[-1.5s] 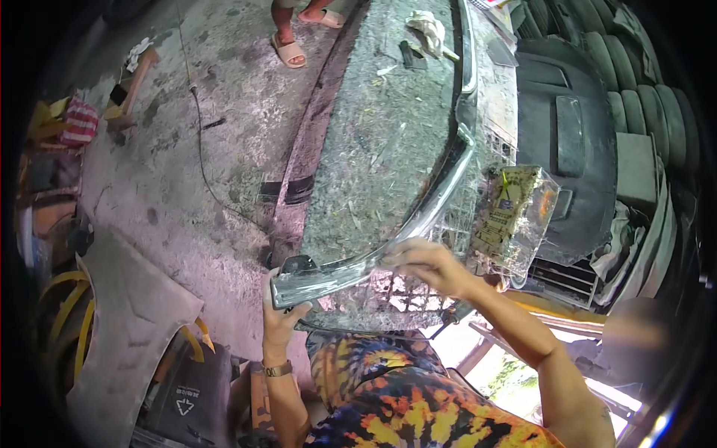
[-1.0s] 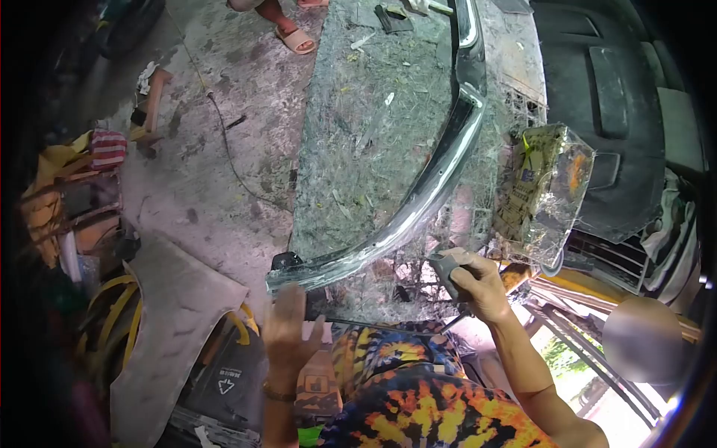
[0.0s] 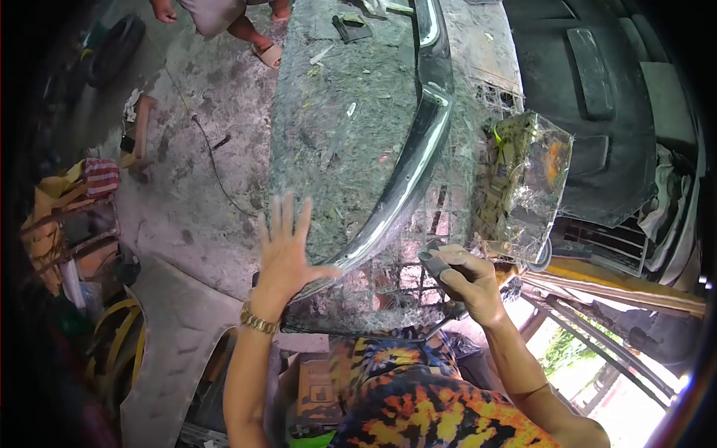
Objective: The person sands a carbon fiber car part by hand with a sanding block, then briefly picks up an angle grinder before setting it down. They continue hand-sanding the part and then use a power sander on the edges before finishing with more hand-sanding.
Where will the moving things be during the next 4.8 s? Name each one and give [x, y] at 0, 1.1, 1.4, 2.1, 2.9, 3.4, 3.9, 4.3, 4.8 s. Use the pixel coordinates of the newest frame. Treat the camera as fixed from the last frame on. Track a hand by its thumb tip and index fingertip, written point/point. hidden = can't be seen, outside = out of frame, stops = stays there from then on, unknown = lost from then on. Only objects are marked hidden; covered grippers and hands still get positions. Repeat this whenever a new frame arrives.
gray sandpaper sheet: [435, 265] [359, 251] [349, 258] [297, 285] [354, 251] [297, 284] [310, 283] [294, 295] [298, 291]
left hand: [338, 263]/[308, 196] [290, 303]/[253, 264] [291, 302]/[252, 265] [293, 305]/[254, 270] [291, 304]/[253, 267] [293, 305]/[254, 268] [293, 304]/[253, 268] [289, 310]/[256, 274] [294, 310]/[263, 277]
right hand: [440, 273]/[429, 255] [372, 260]/[348, 258] [366, 263]/[336, 264] [331, 288]/[300, 284] [370, 263]/[344, 261] [328, 287]/[297, 289] [329, 290]/[305, 287] [306, 305]/[293, 300] [302, 300]/[290, 297]

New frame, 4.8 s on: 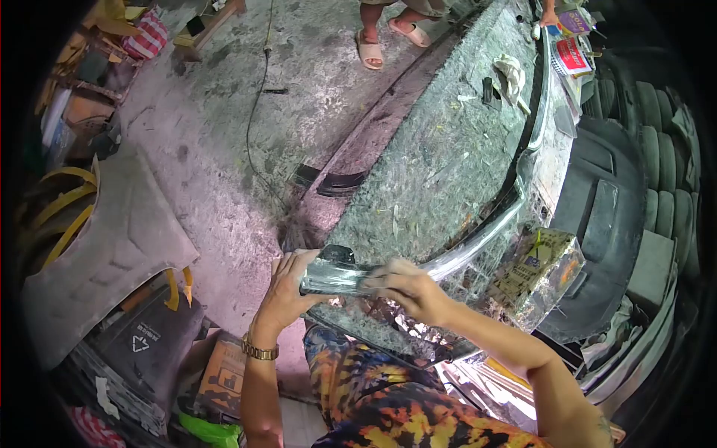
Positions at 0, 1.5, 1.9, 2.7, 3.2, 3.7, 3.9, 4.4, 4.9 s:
gray sandpaper sheet: [375, 281] [466, 285] [413, 277] [407, 279] [415, 277] [474, 268] [451, 287] [425, 285] [423, 283]
left hand: [331, 296]/[319, 247] [369, 300]/[377, 226] [363, 297]/[357, 258] [363, 296]/[363, 259] [362, 296]/[361, 256] [359, 295]/[359, 257] [363, 296]/[361, 257] [358, 296]/[364, 252] [358, 300]/[367, 250]
right hand: [375, 292]/[363, 283] [460, 300]/[464, 281] [426, 295]/[412, 279] [422, 291]/[408, 278] [417, 294]/[404, 278] [469, 281]/[470, 264] [444, 300]/[447, 281] [417, 302]/[425, 280] [413, 304]/[427, 278]

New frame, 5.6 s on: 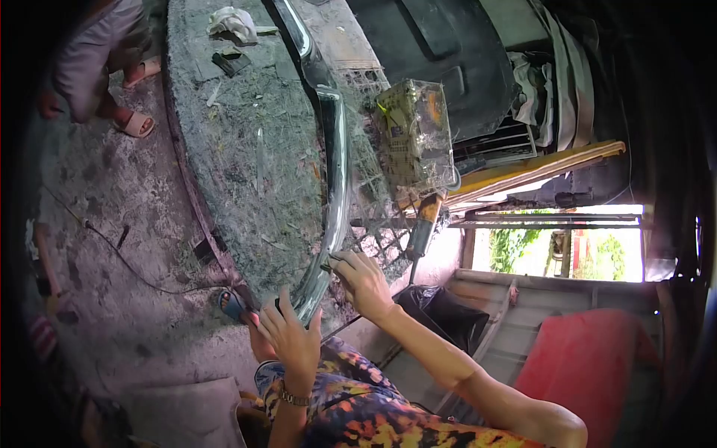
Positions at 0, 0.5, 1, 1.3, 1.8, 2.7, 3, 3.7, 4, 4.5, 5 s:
gray sandpaper sheet: [332, 263] [332, 261] [332, 257] [346, 237] [408, 303] [438, 263] [445, 254] [445, 257] [447, 253] [450, 278] [426, 304]
left hand: [318, 314]/[282, 288] [319, 312]/[286, 288] [320, 313]/[287, 286] [325, 312]/[291, 284] [335, 241]/[318, 193] [355, 153]/[348, 120] [346, 248]/[343, 214] [339, 119]/[335, 85] [330, 126]/[337, 100] [359, 223]/[364, 190] [321, 251]/[347, 238]
right hand: [341, 283]/[330, 265] [341, 280]/[331, 257] [344, 275]/[332, 252] [355, 250]/[348, 230] [405, 314]/[402, 298] [439, 276]/[440, 259] [446, 267]/[447, 250] [447, 270]/[445, 253] [448, 266]/[448, 249] [447, 289]/[450, 270] [424, 315]/[428, 297]

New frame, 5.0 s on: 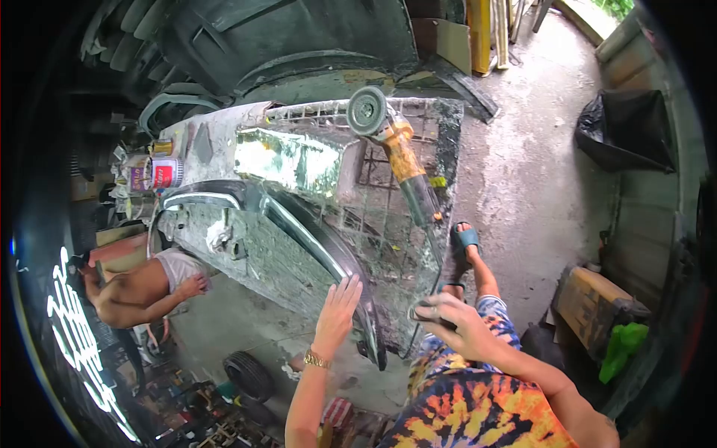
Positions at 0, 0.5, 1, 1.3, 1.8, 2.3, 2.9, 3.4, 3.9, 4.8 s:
gray sandpaper sheet: [423, 314] [438, 293] [436, 290] [420, 324] [372, 371] [380, 377] [413, 379] [382, 370] [394, 364] [385, 345]
small sanding block: hidden hidden hidden hidden [374, 374] [409, 371] [422, 375] [386, 370] [396, 364] [385, 343]
left hand: [345, 305]/[355, 279] [274, 235]/[276, 210] [332, 295]/[348, 267] [357, 348]/[360, 326] [364, 372]/[369, 360] [359, 378]/[340, 361] [411, 386]/[406, 375] [382, 367]/[386, 354] [397, 375]/[387, 350] [388, 353]/[365, 332]
right hand: [426, 327]/[418, 307] [445, 307]/[434, 287] [440, 305]/[429, 286] [421, 339]/[410, 321] [383, 384]/[370, 374] [410, 372]/[405, 362] [413, 384]/[423, 375] [389, 376]/[375, 362] [400, 365]/[388, 351] [380, 350]/[376, 326]

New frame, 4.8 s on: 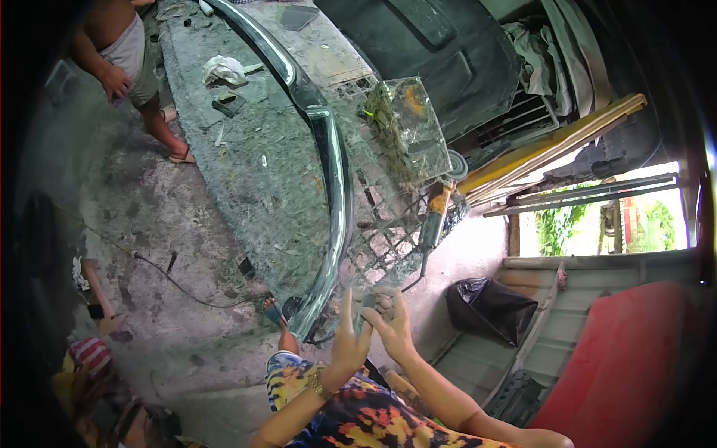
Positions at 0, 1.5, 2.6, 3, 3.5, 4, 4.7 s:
gray sandpaper sheet: [369, 309] [341, 271] [341, 271] [337, 270] [336, 263] [338, 267] [338, 270]
left hand: [370, 318]/[346, 288] [327, 303]/[320, 276] [329, 303]/[320, 276] [328, 301]/[313, 273] [327, 303]/[305, 270] stops
right hand: [361, 312]/[369, 287] [351, 275]/[338, 257] [349, 279]/[335, 264] stops

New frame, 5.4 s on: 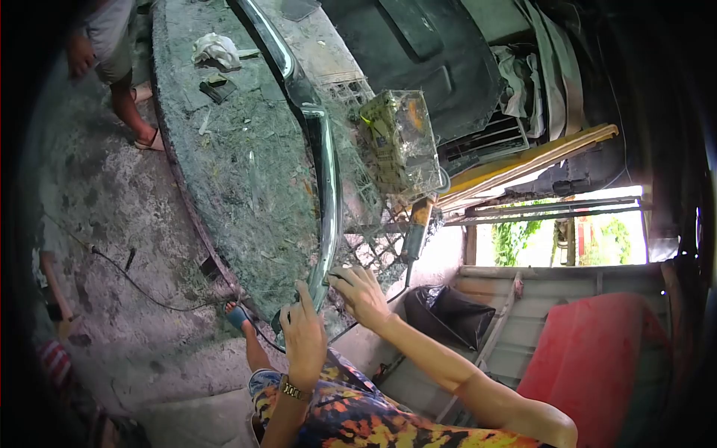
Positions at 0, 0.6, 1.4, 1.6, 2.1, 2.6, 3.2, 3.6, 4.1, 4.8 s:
gray sandpaper sheet: [332, 278] [336, 254] [329, 296] [330, 296] [330, 290] [333, 275] [332, 284] [334, 257] [337, 241] [379, 219]
left hand: [322, 314]/[298, 279] [323, 314]/[299, 280] [323, 313]/[297, 281] [322, 313]/[298, 279] [323, 311]/[298, 277] [322, 312]/[297, 277] [323, 315]/[298, 280] [323, 314]/[300, 280] [325, 314]/[300, 280] [342, 307]/[330, 274]
right hand: [345, 287]/[330, 267] [344, 271]/[333, 255] [340, 310]/[324, 293] [339, 305]/[325, 289] [340, 297]/[328, 282] [340, 278]/[329, 265] [339, 291]/[326, 275] [340, 273]/[331, 255] [345, 254]/[336, 238] [376, 229]/[373, 215]

